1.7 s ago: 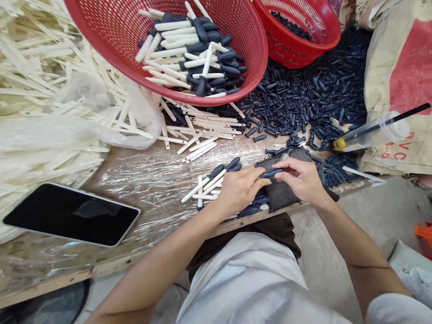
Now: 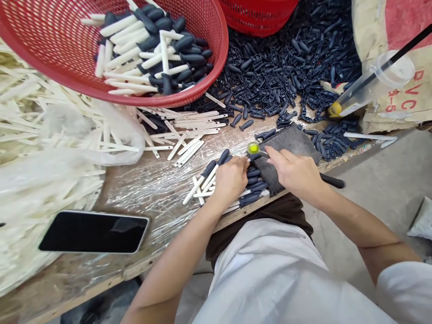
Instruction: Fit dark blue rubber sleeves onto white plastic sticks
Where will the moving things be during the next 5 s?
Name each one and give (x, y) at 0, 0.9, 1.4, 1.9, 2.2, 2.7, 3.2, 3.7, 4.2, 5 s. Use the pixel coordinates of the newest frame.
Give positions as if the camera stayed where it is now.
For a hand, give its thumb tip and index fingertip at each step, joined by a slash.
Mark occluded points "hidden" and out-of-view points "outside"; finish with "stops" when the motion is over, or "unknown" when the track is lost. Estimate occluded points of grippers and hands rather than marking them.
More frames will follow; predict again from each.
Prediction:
small hammer with yellow tip: (294, 166) (302, 164) (301, 171) (308, 168) (307, 167) (302, 157) stops
white plastic stick: (242, 163) (244, 165) (244, 167) (244, 165) (245, 165) (205, 172) hidden hidden hidden hidden
dark blue sleeve piece: (255, 157) (259, 158) (259, 160) (259, 159) (259, 159) (226, 166) hidden hidden hidden hidden
dark blue sleeve piece: (256, 156) (260, 157) (260, 159) (259, 158) (259, 158) (227, 166) hidden hidden hidden hidden
bunch of white sticks with blue sleeves: (244, 191) (244, 191) (244, 191) (244, 191) (244, 191) (244, 191) (235, 180) (229, 167) hidden hidden
left hand: (245, 165)/(247, 161) (246, 165)/(250, 164) (246, 165)/(250, 167) (244, 166)/(249, 166) (243, 166)/(247, 167) (211, 172)/(214, 160) (237, 199)/(237, 168) (219, 179)/(230, 160) unknown
right hand: (269, 161)/(265, 149) (281, 160)/(275, 147) (275, 166)/(270, 154) (289, 160)/(284, 149) (286, 160)/(280, 150) (281, 151)/(277, 142) stops

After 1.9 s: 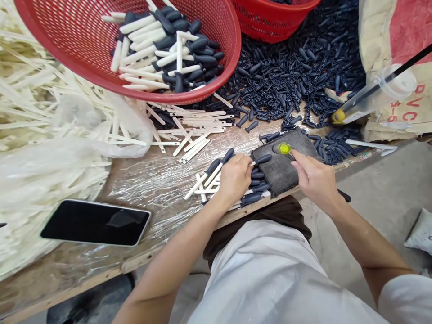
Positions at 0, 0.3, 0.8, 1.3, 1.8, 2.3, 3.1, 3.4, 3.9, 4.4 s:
small hammer with yellow tip: (312, 171) (311, 170) (306, 160) (308, 160) (310, 162) stops
white plastic stick: (248, 165) (249, 164) (211, 168) hidden hidden hidden hidden hidden hidden hidden
dark blue sleeve piece: (263, 159) (263, 159) (231, 164) hidden hidden hidden hidden hidden hidden hidden
dark blue sleeve piece: (264, 158) (264, 158) (232, 164) hidden hidden hidden hidden hidden hidden hidden
bunch of white sticks with blue sleeves: (248, 189) (248, 189) (248, 189) (246, 178) (241, 164) hidden hidden hidden hidden hidden
white stick with blue sleeve: hidden hidden hidden hidden hidden (232, 160) (234, 158) (198, 173) (220, 198) (185, 129)
white stick with blue sleeve: hidden hidden (203, 201) (203, 201) (203, 201) (203, 201) (203, 201) (203, 201) (202, 208) (181, 122)
white stick with blue sleeve: hidden hidden (241, 207) (241, 207) (241, 207) (241, 207) (241, 207) (241, 207) (236, 210) (198, 122)
left hand: (249, 165)/(253, 166) (248, 165)/(251, 166) (216, 169)/(220, 158) (239, 198)/(241, 167) (223, 176)/(234, 159) unknown
right hand: (294, 162)/(289, 151) (290, 162)/(285, 152) (286, 153)/(282, 144) stops

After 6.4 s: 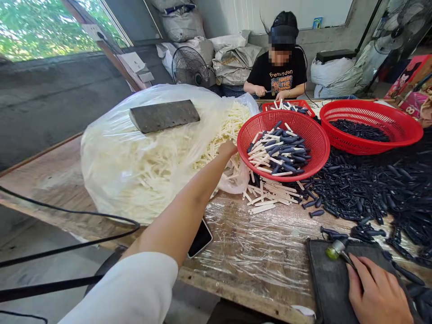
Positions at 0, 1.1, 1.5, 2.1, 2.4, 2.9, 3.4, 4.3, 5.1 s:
small hammer with yellow tip: (371, 290) (373, 290) (375, 293) (396, 314) (395, 310) stops
handful of white plastic sticks: (228, 151) (220, 145) (216, 143) (258, 206) (281, 216) (290, 232) (290, 237) stops

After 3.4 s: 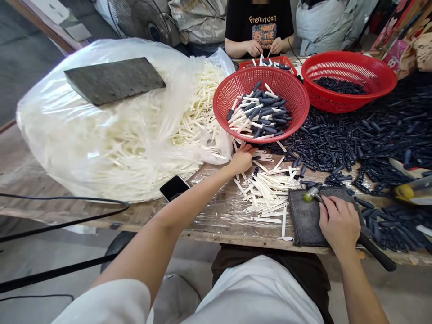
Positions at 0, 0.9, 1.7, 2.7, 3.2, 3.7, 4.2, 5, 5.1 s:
white plastic stick: hidden hidden hidden hidden hidden (308, 214) (324, 220) (321, 217) (320, 215)
white plastic stick: hidden hidden hidden hidden hidden (246, 172) (244, 168) (273, 170) (279, 171)
left hand: (251, 156)/(259, 150) (254, 172)/(259, 170) (264, 157)/(260, 153) (288, 148)/(293, 148) (301, 163)/(304, 164) (268, 190)/(270, 190) (241, 161)/(243, 162) unknown
right hand: (322, 203)/(324, 197) (322, 203)/(324, 196) (322, 204)/(323, 197) (323, 205)/(322, 197) (325, 204)/(325, 195) (310, 218)/(301, 209) (325, 225)/(319, 212) (324, 223)/(321, 208) (323, 220)/(321, 208)

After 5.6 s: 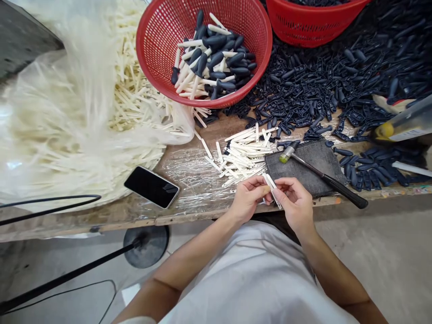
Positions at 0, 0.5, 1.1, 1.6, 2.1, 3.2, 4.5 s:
white plastic stick: (274, 189) (272, 188) (270, 196) (272, 201) (261, 192) (258, 185) (265, 201)
white plastic stick: (270, 189) (269, 188) (268, 196) (272, 201) (260, 191) (257, 185) (262, 201)
dark blue sleeve piece: hidden hidden hidden hidden (341, 131) (271, 180) (282, 198)
left hand: (274, 188)/(271, 186) (273, 189)/(270, 189) (261, 197)/(265, 200) (267, 204)/(271, 205) (262, 192)/(268, 194) (265, 187)/(268, 184) (274, 203)/(277, 200)
right hand: (274, 189)/(274, 184) (274, 193)/(269, 185) (280, 197)/(271, 188) (277, 200)/(280, 210) (346, 132)/(344, 132) unknown

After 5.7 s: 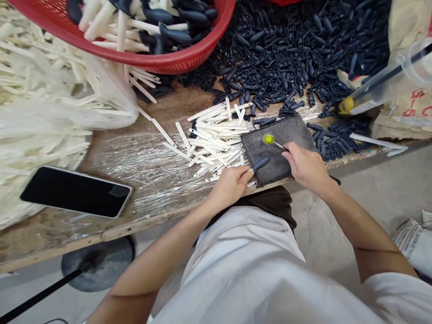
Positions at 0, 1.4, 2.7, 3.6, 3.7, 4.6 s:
small hammer with yellow tip: (302, 160) (315, 156) (298, 177) (305, 157) stops
white plastic stick: (246, 175) (246, 178) (243, 169) (170, 209) stops
white plastic stick: (246, 176) (246, 179) (243, 170) (170, 210) stops
dark blue sleeve piece: (261, 165) (262, 172) (257, 162) (200, 196) (193, 200) (193, 200)
dark blue sleeve piece: (261, 164) (263, 171) (257, 161) (201, 195) (193, 199) (193, 199)
white plastic stick: hidden hidden hidden (241, 179) (237, 179) (242, 162)
white plastic stick: hidden hidden hidden (226, 176) (230, 171) (238, 161)
left hand: (251, 173)/(245, 186) (250, 179)/(252, 176) (248, 167)/(249, 165) (216, 181)/(220, 183) (226, 178)/(229, 181) (250, 164)/(247, 158)
right hand: (285, 154)/(282, 149) (294, 147)/(292, 134) (278, 174)/(272, 159) (239, 168)/(242, 172) (240, 169)/(241, 172) (253, 171)/(245, 163)

